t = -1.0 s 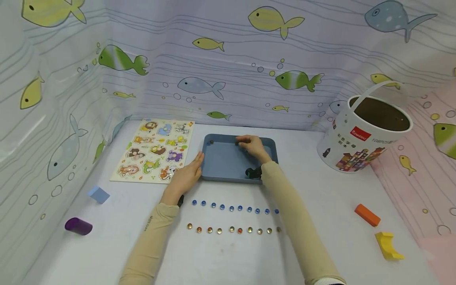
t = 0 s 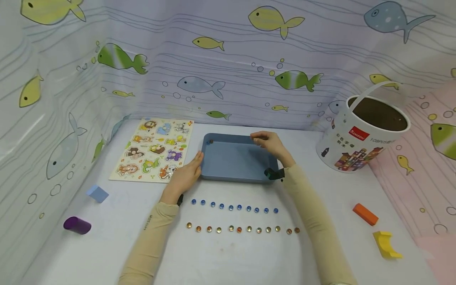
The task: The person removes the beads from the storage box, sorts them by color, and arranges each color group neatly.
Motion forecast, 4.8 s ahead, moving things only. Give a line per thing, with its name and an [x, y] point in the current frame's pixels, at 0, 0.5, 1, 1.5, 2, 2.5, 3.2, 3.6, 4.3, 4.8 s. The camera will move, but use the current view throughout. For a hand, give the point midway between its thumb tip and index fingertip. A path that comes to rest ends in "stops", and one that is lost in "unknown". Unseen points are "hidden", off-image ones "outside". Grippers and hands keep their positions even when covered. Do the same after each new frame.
amber glass bead: [252, 139] [284, 160] [301, 204] [305, 229] stops
amber glass bead: [211, 141] [211, 141] [211, 141] [211, 141] [211, 141] [211, 141] [211, 141] [210, 145] [212, 144] [240, 137]
right hand: [249, 138] [282, 159] [300, 207] [301, 231] [302, 213] [260, 147] [210, 138] [207, 144] [207, 145] [236, 138]

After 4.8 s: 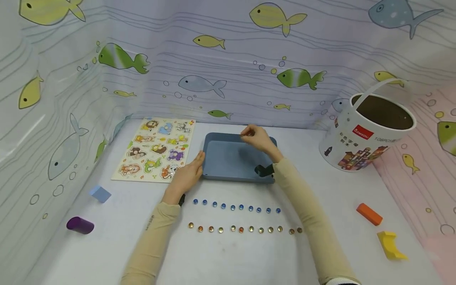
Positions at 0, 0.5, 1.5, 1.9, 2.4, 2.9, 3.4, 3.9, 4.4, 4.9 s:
amber glass bead: [242, 136] [294, 163] [318, 232] [316, 231] [316, 231] [316, 231] [316, 231] [316, 231] [316, 231] hidden
blue glass bead: hidden hidden hidden hidden hidden hidden hidden [263, 178] [260, 196] [258, 200]
right hand: [238, 138] [291, 163] [313, 235] [304, 196] [247, 173] [241, 167] [252, 178] [258, 180] [257, 182] [253, 204]

